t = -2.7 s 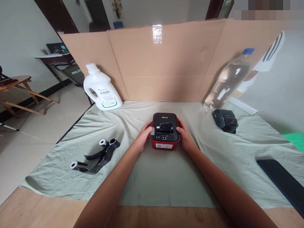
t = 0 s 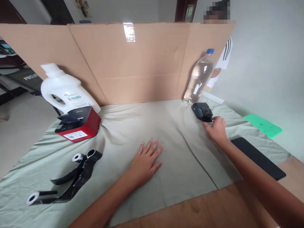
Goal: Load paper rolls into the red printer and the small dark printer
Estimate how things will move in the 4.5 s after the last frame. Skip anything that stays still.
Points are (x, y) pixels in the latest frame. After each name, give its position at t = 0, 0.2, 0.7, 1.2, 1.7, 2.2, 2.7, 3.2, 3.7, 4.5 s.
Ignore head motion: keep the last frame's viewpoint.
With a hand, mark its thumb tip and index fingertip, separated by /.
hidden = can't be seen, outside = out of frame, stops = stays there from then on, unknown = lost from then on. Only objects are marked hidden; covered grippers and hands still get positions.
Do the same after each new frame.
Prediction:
small dark printer: (202, 111) (201, 110) (178, 121) (148, 131) (149, 132) (152, 132) stops
left hand: (161, 163)/(163, 147) (165, 169)/(167, 152) (166, 174)/(167, 155) (165, 177)/(166, 158) (165, 177)/(166, 158) (159, 171)/(163, 161) (140, 131)/(141, 128) (140, 136)/(145, 126) (137, 138)/(146, 129) (146, 132)/(144, 127)
right hand: (202, 121)/(208, 118) (198, 113)/(210, 107) (173, 122)/(178, 113) (143, 133)/(152, 119) (143, 127)/(154, 115) (158, 120)/(155, 118) (159, 119)/(155, 117) (162, 120)/(158, 118) (162, 121)/(159, 117) (158, 121)/(155, 117)

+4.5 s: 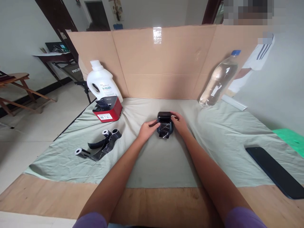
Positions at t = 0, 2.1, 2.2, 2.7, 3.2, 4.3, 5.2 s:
black paper roll with white core: (80, 153) (80, 153) (80, 153) (74, 157) (158, 108) (165, 119) (164, 122)
left hand: (159, 124)/(158, 121) (160, 124)/(157, 120) (160, 123)/(158, 119) (159, 123)/(159, 121) (159, 124)/(159, 120) (158, 135)/(165, 121) (157, 132)/(163, 132)
right hand: (171, 116)/(169, 113) (118, 125)/(116, 123) (116, 124)/(115, 122) (78, 156)/(73, 157) (162, 110)/(160, 105) (166, 117)/(167, 114) (165, 112)/(171, 106)

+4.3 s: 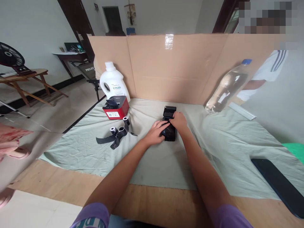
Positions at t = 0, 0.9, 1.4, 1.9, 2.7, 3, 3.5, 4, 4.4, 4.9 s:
small dark printer: (169, 126) (169, 126) (169, 128) (169, 129) (169, 127) (169, 127) (168, 127) (211, 118) (228, 123) (229, 121)
left hand: (162, 136)/(170, 124) (162, 134)/(167, 134) (161, 140)/(165, 141) (162, 140)/(167, 141) (165, 122)/(164, 120) unknown
right hand: (171, 120)/(173, 117) (171, 115)/(177, 109) (174, 117)/(171, 116) (171, 121)/(170, 117) (171, 121)/(170, 117) (173, 121)/(171, 116) (176, 120)/(173, 119) (223, 109)/(211, 113) (244, 116)/(230, 117) (243, 111)/(240, 109)

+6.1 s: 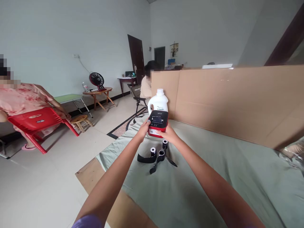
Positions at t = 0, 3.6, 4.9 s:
red printer with black lid: (158, 124) (224, 166) (222, 165)

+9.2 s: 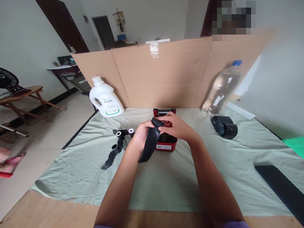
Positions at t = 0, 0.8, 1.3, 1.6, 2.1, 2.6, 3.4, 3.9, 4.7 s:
black paper roll with white core: (157, 123) (162, 128) (164, 130) (164, 130) (164, 130) hidden hidden hidden hidden
thin black paper roll with wide core: (115, 148) (115, 148) (115, 148) (115, 148) (115, 148) (115, 148) (115, 148) (115, 148) (103, 161)
black paper roll with white core: (119, 135) (119, 135) (119, 135) (119, 135) (119, 135) (119, 135) (107, 132) (84, 164) hidden
left hand: (155, 125)/(160, 116) (165, 146)/(162, 154) (162, 143)/(163, 152) (164, 145)/(166, 154) (165, 147)/(166, 159) (161, 148)/(165, 157) (107, 134)/(106, 130) (84, 167)/(84, 160) (107, 159)/(105, 155)
right hand: (162, 126)/(155, 122) (168, 128)/(164, 126) (165, 124)/(167, 127) (174, 108)/(175, 108) (174, 120)/(174, 119) (175, 131)/(173, 120) (175, 130)/(174, 123) stops

